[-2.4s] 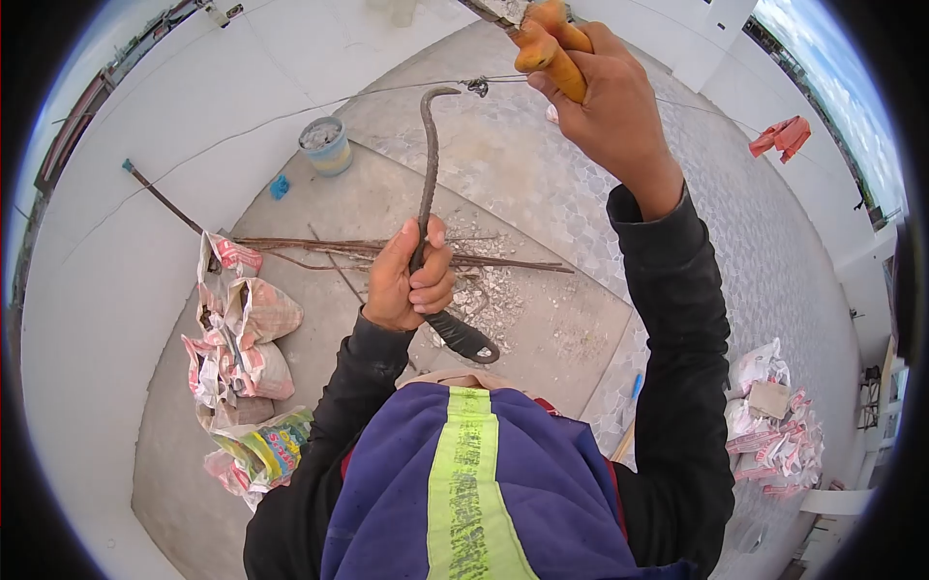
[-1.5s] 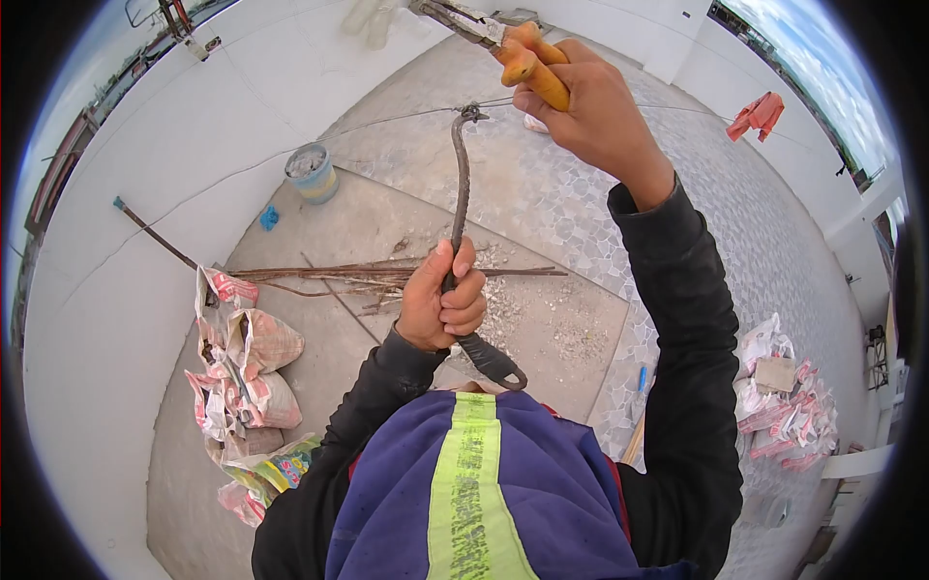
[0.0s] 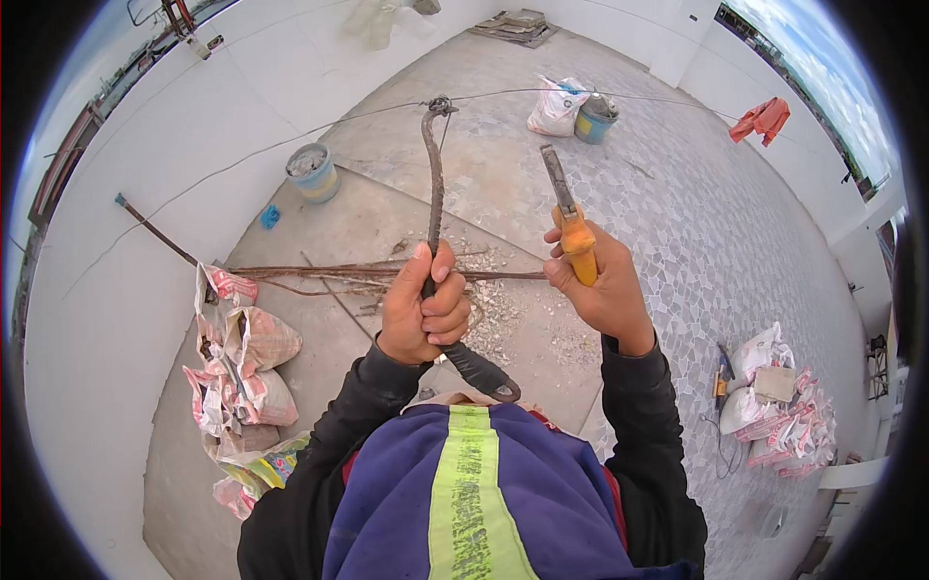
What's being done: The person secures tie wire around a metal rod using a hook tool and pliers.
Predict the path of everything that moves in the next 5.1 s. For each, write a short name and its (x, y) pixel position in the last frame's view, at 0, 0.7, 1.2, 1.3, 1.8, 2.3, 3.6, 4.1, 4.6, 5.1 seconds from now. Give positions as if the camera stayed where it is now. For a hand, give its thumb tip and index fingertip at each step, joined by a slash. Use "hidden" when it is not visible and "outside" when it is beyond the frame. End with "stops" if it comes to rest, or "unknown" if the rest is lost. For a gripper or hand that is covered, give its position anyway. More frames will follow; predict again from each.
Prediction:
bent rebar hook tool with black grip: (433, 244) (428, 252) (429, 250) (423, 246) (418, 221) (413, 204) (416, 256) (416, 254) (413, 245) (410, 253)
orange-handled pliers: (573, 229) (508, 155) (510, 86) (512, 128) (549, 171) (532, 113) (453, 114) (487, 180) (511, 182) (534, 205)
thin twisted tie wire: (440, 106) (432, 105) (441, 97) (438, 103) (445, 112) (443, 103) (424, 96) (427, 103) (434, 114) (435, 129)
left hand: (416, 240)/(434, 273) (407, 249)/(427, 282) (406, 258)/(423, 296) (402, 252)/(418, 288) (398, 227)/(411, 260) (393, 207)/(408, 240) (396, 264)/(408, 306) (396, 256)/(412, 293) (391, 248)/(406, 285) (389, 255)/(404, 291)
right hand: (549, 264)/(555, 246) (505, 181)/(515, 155) (518, 100)/(514, 85) (526, 145)/(516, 127) (575, 216)/(564, 229) (533, 117)/(587, 162) (439, 123)/(442, 106) (489, 213)/(484, 214) (556, 189)/(513, 230) (563, 232)/(531, 234)

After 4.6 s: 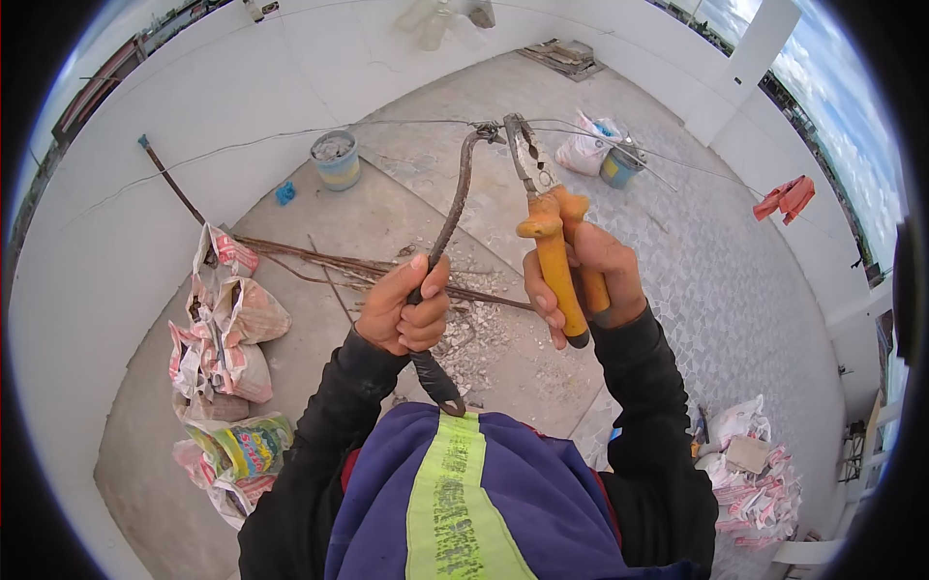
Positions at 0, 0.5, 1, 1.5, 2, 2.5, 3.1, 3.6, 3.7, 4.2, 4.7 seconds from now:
bent rebar hook tool with black grip: (437, 254) (433, 261) (429, 257) (426, 262) (430, 267) (432, 270) (429, 247) (427, 235) (427, 236) (426, 245) (429, 259)
orange-handled pliers: (550, 213) (567, 240) (567, 221) (557, 207) (549, 209) (504, 168) (534, 216) (550, 207) (551, 204) (543, 197) (501, 156)
thin twisted tie wire: (489, 130) (487, 145) (492, 154) (488, 168) (493, 153) (484, 132) (488, 139) (488, 139) (488, 142) (487, 147) (483, 119)
left hand: (415, 252)/(422, 291) (411, 258)/(419, 297) (411, 252)/(415, 288) (410, 254)/(414, 289) (414, 260)/(418, 298) (413, 265)/(414, 306) (408, 242)/(417, 280) (410, 229)/(415, 263) (411, 230)/(415, 264) (411, 240)/(415, 275) (413, 255)/(412, 294)
right hand: (592, 229)/(542, 260) (591, 271)/(556, 266) (578, 252)/(571, 255) (554, 238)/(575, 238) (530, 242)/(544, 240) (477, 161)/(480, 151) (525, 255)/(528, 246) (544, 237)/(547, 237) (543, 232)/(550, 236) (526, 230)/(547, 236) (472, 166)/(485, 156)

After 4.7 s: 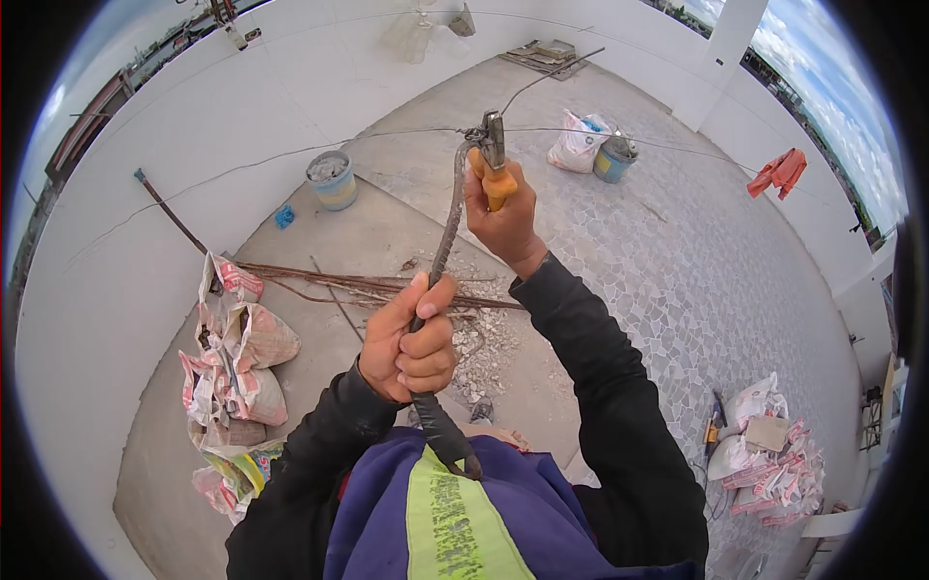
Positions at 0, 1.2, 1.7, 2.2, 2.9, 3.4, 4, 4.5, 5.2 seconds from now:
bent rebar hook tool with black grip: (436, 275) (431, 260) (435, 273) (443, 272) (437, 262) (434, 251) (424, 238) (419, 233) (433, 267)
orange-handled pliers: (495, 168) (556, 204) (567, 185) (560, 196) (501, 133) (551, 252) (555, 206) (553, 183) (502, 153)
thin twisted tie wire: (475, 135) (475, 148) (472, 163) (476, 153) (484, 104) (479, 136) (462, 145) (461, 145) (475, 125)
left hand: (419, 273)/(422, 310) (412, 257)/(417, 293) (415, 271)/(424, 308) (421, 275)/(429, 314) (414, 261)/(418, 304) (415, 250)/(421, 285) (406, 234)/(416, 270) (404, 229)/(412, 265) (418, 267)/(417, 305)
right hand: (467, 180)/(479, 169) (591, 245)/(572, 246) (616, 237)/(579, 222) (568, 260)/(561, 248) (475, 135)/(485, 126) (553, 305)/(551, 283) (598, 287)/(563, 257) (583, 248)/(563, 227) (480, 163)/(475, 143)

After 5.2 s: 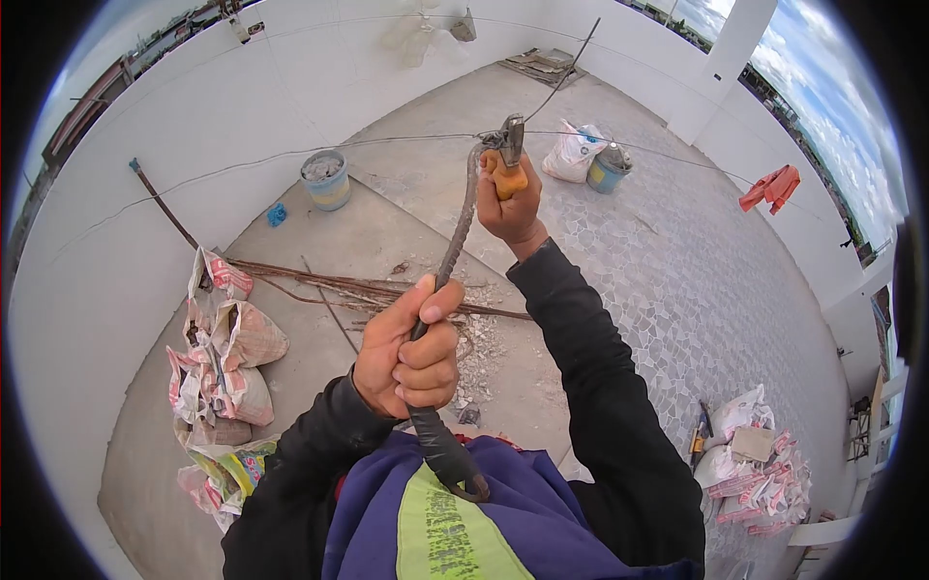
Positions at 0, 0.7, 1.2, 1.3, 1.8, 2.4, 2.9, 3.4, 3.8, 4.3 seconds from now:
bent rebar hook tool with black grip: (443, 278) (425, 257) (424, 246) (420, 244) (436, 256) (438, 255) (437, 263) (446, 267) (457, 275) (457, 280)
orange-handled pliers: (508, 165) (561, 250) (547, 216) (546, 215) (551, 229) (566, 234) (575, 241) (561, 221) (538, 197) (510, 176)
thin twisted tie wire: (491, 139) (493, 149) (484, 146) (484, 144) (497, 118) (497, 118) (497, 118) (504, 124) (509, 118) (501, 122)
left hand: (427, 278)/(426, 315) (406, 254)/(410, 292) (407, 241)/(413, 274) (403, 237)/(410, 269) (420, 253)/(425, 288) (420, 250)/(428, 286) (422, 260)/(430, 295) (429, 262)/(435, 302) (438, 275)/(444, 319) (440, 277)/(443, 318)
right hand: (486, 174)/(483, 155) (589, 312)/(558, 283) (587, 232)/(569, 257) (580, 227)/(563, 257) (573, 265)/(541, 253) (586, 262)/(564, 255) (592, 275)/(563, 248) (572, 272)/(546, 227) (521, 264)/(525, 210) (490, 224)/(492, 186)

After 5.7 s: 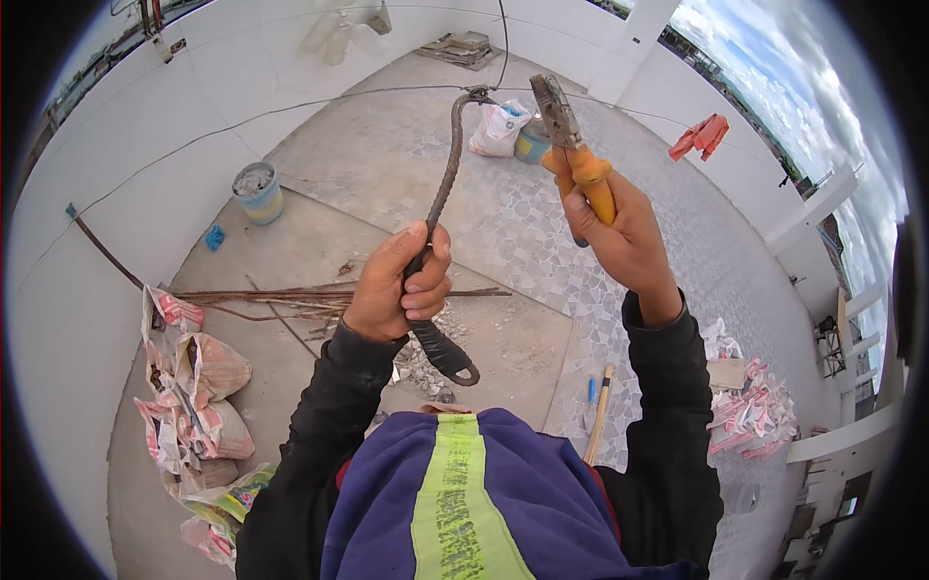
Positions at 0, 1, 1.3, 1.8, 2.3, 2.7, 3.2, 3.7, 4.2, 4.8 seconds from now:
bent rebar hook tool with black grip: (431, 226) (429, 213) (428, 213) (428, 214) (428, 225) (428, 223) (421, 216) (430, 220) (450, 235) (418, 220)
orange-handled pliers: (575, 159) (637, 225) (604, 107) (553, 90) (548, 97) (549, 90) (588, 118) (511, 157) (471, 138) (508, 182)
left hand: (412, 220)/(438, 250) (412, 209)/(440, 238) (410, 207)/(437, 233) (410, 210)/(439, 241) (410, 219)/(437, 253) (409, 216)/(437, 250) (405, 212)/(429, 240) (409, 215)/(431, 246) (428, 237)/(447, 268) (396, 215)/(434, 239)
right hand: (571, 202)/(567, 192) (625, 264)/(632, 239) (646, 161)/(622, 111) (605, 135)/(575, 89) (602, 146)/(577, 95) (596, 128)/(580, 85) (592, 164)/(608, 146) (492, 189)/(489, 180) (445, 144)/(452, 137) (508, 220)/(488, 215)

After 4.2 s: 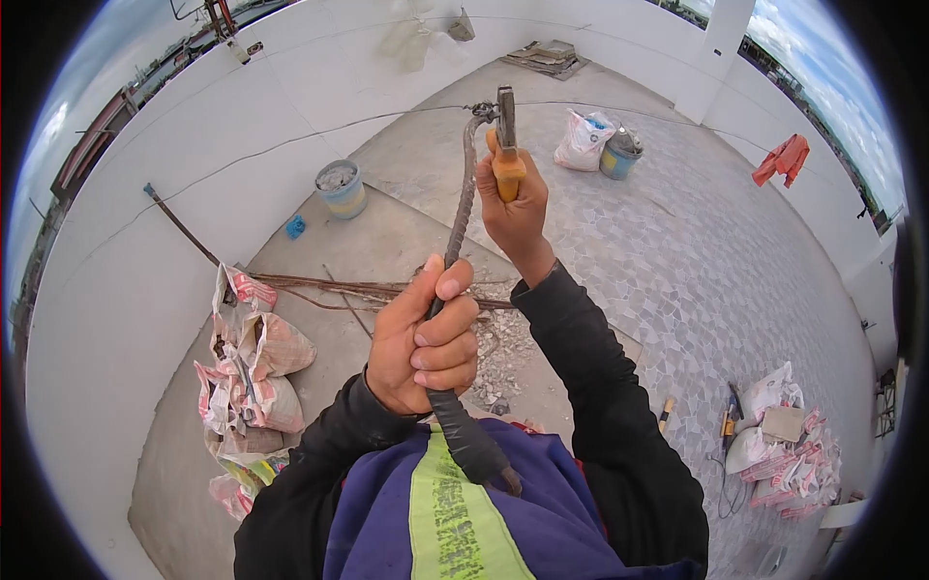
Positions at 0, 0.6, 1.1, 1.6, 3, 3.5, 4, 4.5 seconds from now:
bent rebar hook tool with black grip: (451, 261) (439, 240) (430, 227) (427, 228) (432, 233) (433, 232) (435, 242) (438, 261)
orange-handled pliers: (507, 157) (537, 205) (555, 185) (560, 190) (512, 149) (560, 171) (556, 170) (520, 131)
left hand: (434, 260)/(441, 293) (419, 234)/(454, 260) (413, 218)/(442, 253) (412, 219)/(439, 252) (411, 231)/(446, 259) (416, 229)/(443, 262) (419, 234)/(446, 267) (413, 255)/(443, 292)
right hand: (479, 164)/(488, 156) (533, 245)/(516, 238) (576, 233)/(553, 234) (582, 240)/(558, 234) (500, 186)/(494, 174) (573, 195)/(561, 211) (549, 209)/(548, 207) (488, 135)/(493, 126)

